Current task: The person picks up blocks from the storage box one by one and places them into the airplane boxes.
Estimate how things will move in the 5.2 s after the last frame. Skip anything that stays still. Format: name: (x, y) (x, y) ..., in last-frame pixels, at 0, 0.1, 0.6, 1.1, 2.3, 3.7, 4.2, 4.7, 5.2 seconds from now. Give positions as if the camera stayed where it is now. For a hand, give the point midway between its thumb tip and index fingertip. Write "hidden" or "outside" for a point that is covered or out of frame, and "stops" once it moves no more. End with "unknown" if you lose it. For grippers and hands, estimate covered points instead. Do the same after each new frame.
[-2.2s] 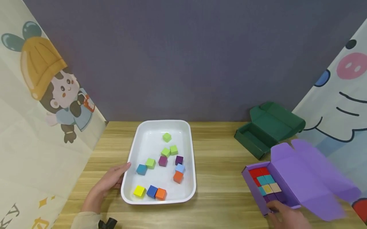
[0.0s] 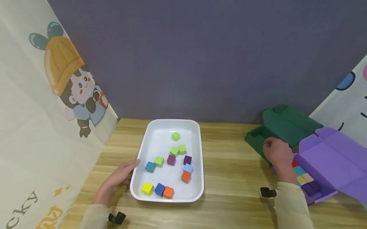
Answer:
dark green cardboard box: (281, 130) (281, 131) (274, 134) (258, 135) (245, 147) (244, 143) stops
right hand: (268, 144) (268, 146) (257, 147) (237, 151) (221, 164) (227, 152) (187, 128) (174, 132) (175, 138)

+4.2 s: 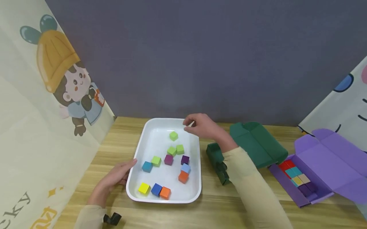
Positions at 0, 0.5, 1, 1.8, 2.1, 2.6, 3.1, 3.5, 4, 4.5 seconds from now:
light green cube: (174, 135) (174, 135) (174, 140) (175, 126) (193, 130) (211, 133) (218, 143) (216, 146) (212, 150) (212, 149)
right hand: (185, 128) (172, 131) (173, 138) (176, 127) (193, 130) (211, 135) (218, 144) (216, 148) (213, 152) (213, 151)

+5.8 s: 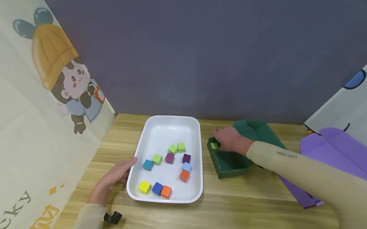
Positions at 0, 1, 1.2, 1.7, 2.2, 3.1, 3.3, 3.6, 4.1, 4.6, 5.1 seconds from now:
light green cube: (215, 146) (219, 153) stops
light green cube: (182, 147) (182, 147) (182, 147) (182, 147) (182, 147) (182, 145) (183, 144) (183, 143) (198, 139) (216, 142) (230, 144)
right hand: (218, 144) (224, 150) (222, 144) (201, 150) (183, 146) (182, 150) (181, 150) (184, 144) (198, 138) (217, 139) (233, 143)

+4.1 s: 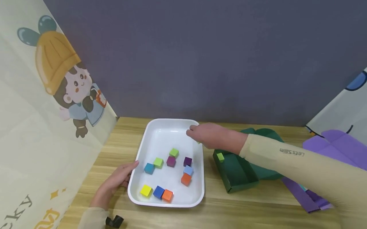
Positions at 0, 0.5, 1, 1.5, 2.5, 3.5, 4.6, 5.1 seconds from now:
light green cube: (199, 142) (217, 145) (231, 147) (230, 153) (226, 158) (225, 156) stops
right hand: (199, 141) (218, 143) (234, 146) (233, 152) (230, 158) (230, 155) (224, 150) (227, 155)

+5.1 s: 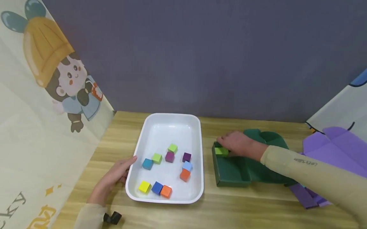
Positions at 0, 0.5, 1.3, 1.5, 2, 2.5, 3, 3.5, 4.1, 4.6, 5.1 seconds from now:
dark green cardboard box: (248, 163) (257, 163) stops
light green cube: (173, 148) (173, 148) (173, 148) (173, 148) (173, 148) (173, 148) (171, 148) (169, 150) (178, 146) (210, 148) (229, 149)
right hand: (227, 152) (228, 150) (208, 130) (202, 126) (174, 128) (168, 144) (172, 150) (172, 153) (182, 148) (214, 151) (233, 151)

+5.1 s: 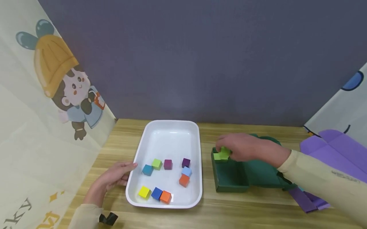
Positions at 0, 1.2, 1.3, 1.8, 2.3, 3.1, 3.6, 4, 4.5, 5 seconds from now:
light green cube: (225, 153) (232, 158) (232, 158) (231, 162) (231, 160) (233, 168) (232, 168) (232, 168) (232, 168) hidden
right hand: (228, 154) (236, 159) (235, 159) (235, 160) (234, 158) (237, 167) (235, 164) (230, 162) (193, 151) (156, 153)

